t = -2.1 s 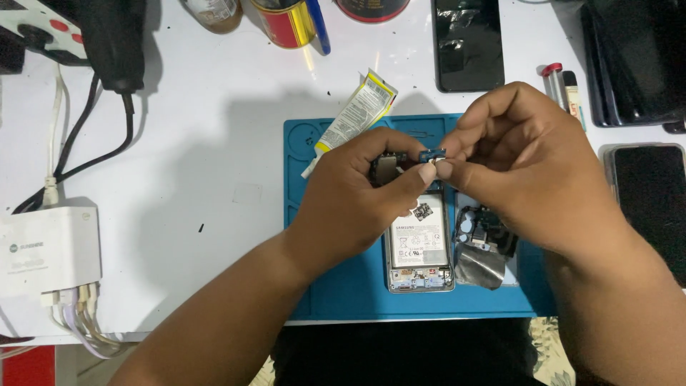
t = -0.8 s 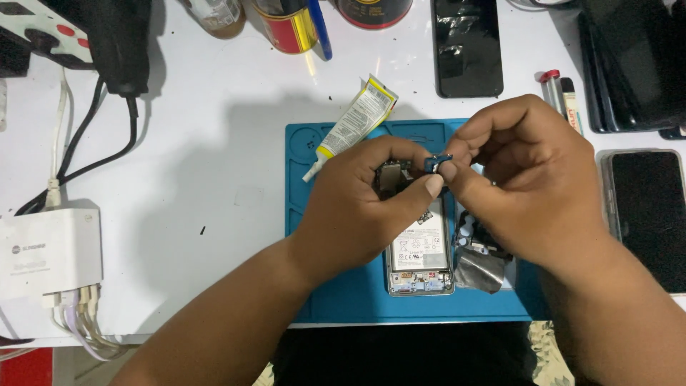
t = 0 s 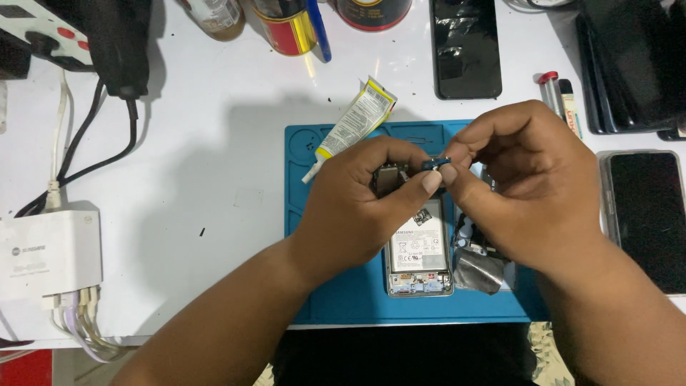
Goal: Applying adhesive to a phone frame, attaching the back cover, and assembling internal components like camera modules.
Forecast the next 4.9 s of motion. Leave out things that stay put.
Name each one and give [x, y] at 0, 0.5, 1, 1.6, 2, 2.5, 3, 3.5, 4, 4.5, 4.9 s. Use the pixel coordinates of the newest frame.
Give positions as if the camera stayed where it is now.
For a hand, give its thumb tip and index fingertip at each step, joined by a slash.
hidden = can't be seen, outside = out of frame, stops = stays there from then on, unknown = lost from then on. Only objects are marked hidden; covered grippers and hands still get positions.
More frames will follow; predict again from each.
blue phone motherboard: [413, 174] [411, 174] [416, 182] [421, 187] [425, 184] [424, 185] [428, 183] [412, 176] [371, 148] [376, 154] [380, 156]
left hand: [435, 178]/[427, 176] [429, 181]/[422, 183] [435, 180]/[431, 186] [423, 174]/[423, 181] [421, 172]/[412, 180] [427, 177]/[404, 195] [424, 167]/[419, 189] [428, 165]/[449, 169] [374, 133]/[387, 118] [362, 125]/[386, 121] [364, 124]/[389, 117]
right hand: [444, 167]/[465, 144] [443, 169]/[456, 150] [456, 153]/[448, 141] [443, 185]/[428, 156] [437, 183]/[452, 194] [430, 186]/[447, 195] [431, 174]/[451, 193] [424, 168]/[414, 174] [436, 186]/[425, 168] [429, 192]/[432, 185] [446, 160]/[447, 141]

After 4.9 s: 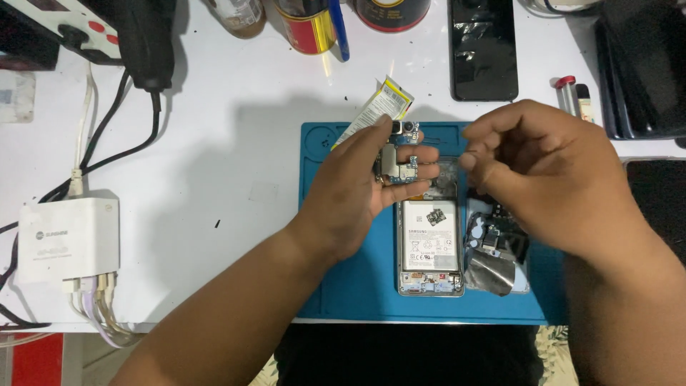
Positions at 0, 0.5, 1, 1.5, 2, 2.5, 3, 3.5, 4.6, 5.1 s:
blue phone motherboard: [399, 153] [403, 154] [407, 155] [413, 157] [421, 158] [433, 172] [438, 172] stops
small camera module with flex connector: [468, 153] [466, 154] [463, 152] [457, 158] [457, 155] [447, 160] stops
left hand: [385, 120]/[409, 116] [387, 123]/[413, 116] [398, 137]/[419, 138] [427, 159]/[440, 146] [430, 158]/[426, 143] [445, 179]/[436, 171] [441, 171]/[440, 169] [438, 169]/[435, 174] [445, 171]/[441, 164] [439, 169]/[437, 172]
right hand: [465, 158]/[467, 140] [475, 157]/[462, 138] [475, 149]/[462, 136] [463, 151]/[457, 147] [463, 154]/[455, 146] [452, 154]/[446, 147] [450, 155]/[451, 144] [455, 157]/[454, 148] [460, 158]/[454, 159] [456, 162]/[448, 166]

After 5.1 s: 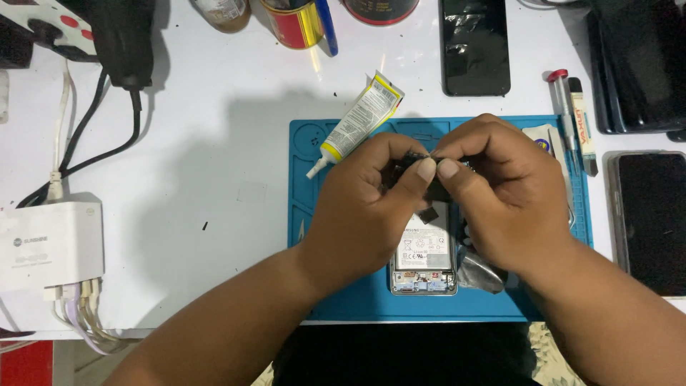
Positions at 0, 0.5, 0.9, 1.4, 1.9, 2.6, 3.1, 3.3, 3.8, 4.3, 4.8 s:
left hand: [429, 168]/[428, 170] [432, 172]/[437, 157] [427, 171]/[429, 169] [431, 172]/[434, 156] [431, 174]/[437, 155] [425, 171]/[431, 167] [427, 172]/[432, 160] [429, 175]/[437, 158] [429, 173]/[435, 159] [413, 165]/[421, 157] [419, 160]/[421, 141]
right hand: [447, 160]/[438, 164] [453, 158]/[449, 165] [446, 164]/[446, 166] [451, 159]/[450, 162] [452, 157]/[452, 162] [448, 162]/[447, 166] [449, 161]/[448, 164] [449, 162]/[451, 167] [448, 161]/[452, 168] [441, 165]/[447, 160] [448, 155]/[454, 154]

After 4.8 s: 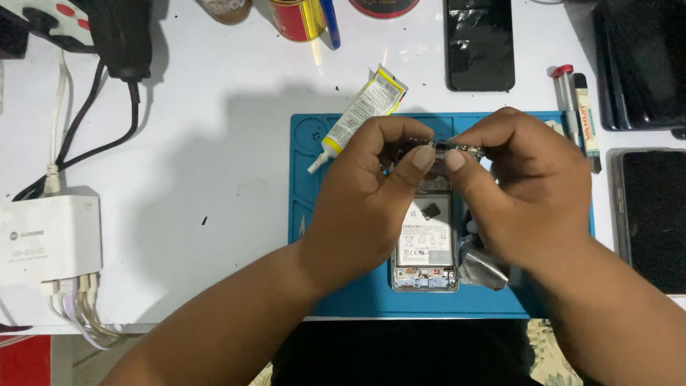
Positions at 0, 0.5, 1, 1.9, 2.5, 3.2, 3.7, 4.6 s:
blue phone motherboard: [437, 150] [432, 135] [388, 113] [403, 124] [402, 127] [423, 149] [420, 163] [420, 180]
small black camera module: hidden hidden hidden hidden [476, 121] [469, 129] [442, 148] [438, 162]
left hand: [425, 155]/[426, 136] [404, 137]/[406, 131] [392, 130]/[391, 107] [391, 124]/[386, 117] [390, 135]/[382, 89] [414, 152]/[406, 129] [422, 159]/[426, 142] [424, 166]/[416, 161]
right hand: [453, 150]/[459, 149] [479, 121]/[472, 97] [434, 189]/[422, 178] [431, 187]/[444, 178] [478, 126]/[486, 111] [470, 129]/[473, 114] [452, 152]/[446, 136] [446, 168]/[444, 155]

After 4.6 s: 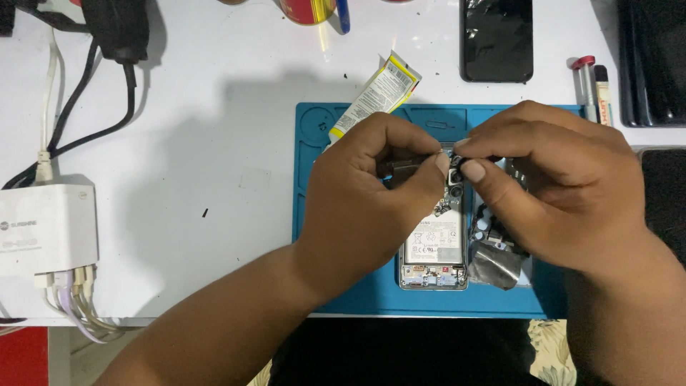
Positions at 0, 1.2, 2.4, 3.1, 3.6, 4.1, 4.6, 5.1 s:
blue phone motherboard: [437, 178] [445, 186] [449, 201] [445, 202] [449, 213] [452, 194] stops
small black camera module: [456, 159] [460, 143] [456, 153] [457, 157] [470, 177] [461, 163] [460, 167] [459, 169]
left hand: [442, 163]/[433, 157] [456, 157]/[450, 159] [454, 170]/[459, 177] [454, 170]/[454, 180] [458, 181]/[453, 203] [444, 169]/[454, 142] [445, 168]/[448, 145] [445, 167]/[453, 144]
right hand: [464, 165]/[463, 151] [468, 151]/[478, 148] [475, 145]/[470, 156] [492, 151]/[466, 109] [481, 188]/[457, 170] [470, 162]/[450, 152] [466, 170]/[451, 157] [466, 174]/[453, 158]

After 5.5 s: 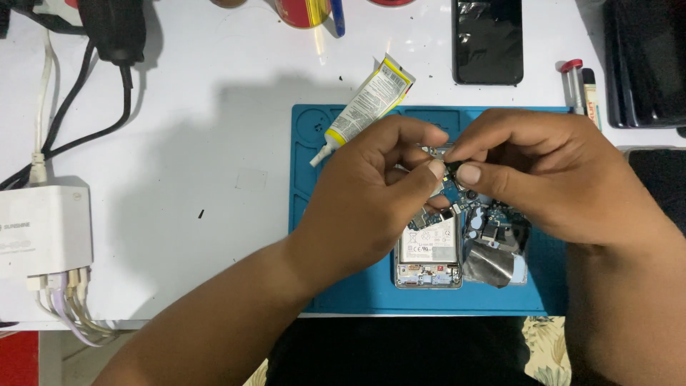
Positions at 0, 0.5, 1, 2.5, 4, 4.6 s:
left hand: [441, 167]/[449, 144] [439, 165]/[446, 144] [438, 168]/[443, 145] [441, 173]/[450, 144] [433, 162]/[443, 121] [439, 168]/[446, 124]
right hand: [459, 172]/[444, 157] [460, 170]/[447, 156] [458, 175]/[450, 167] [459, 182]/[454, 169] [457, 170]/[456, 170] [457, 170]/[458, 174]

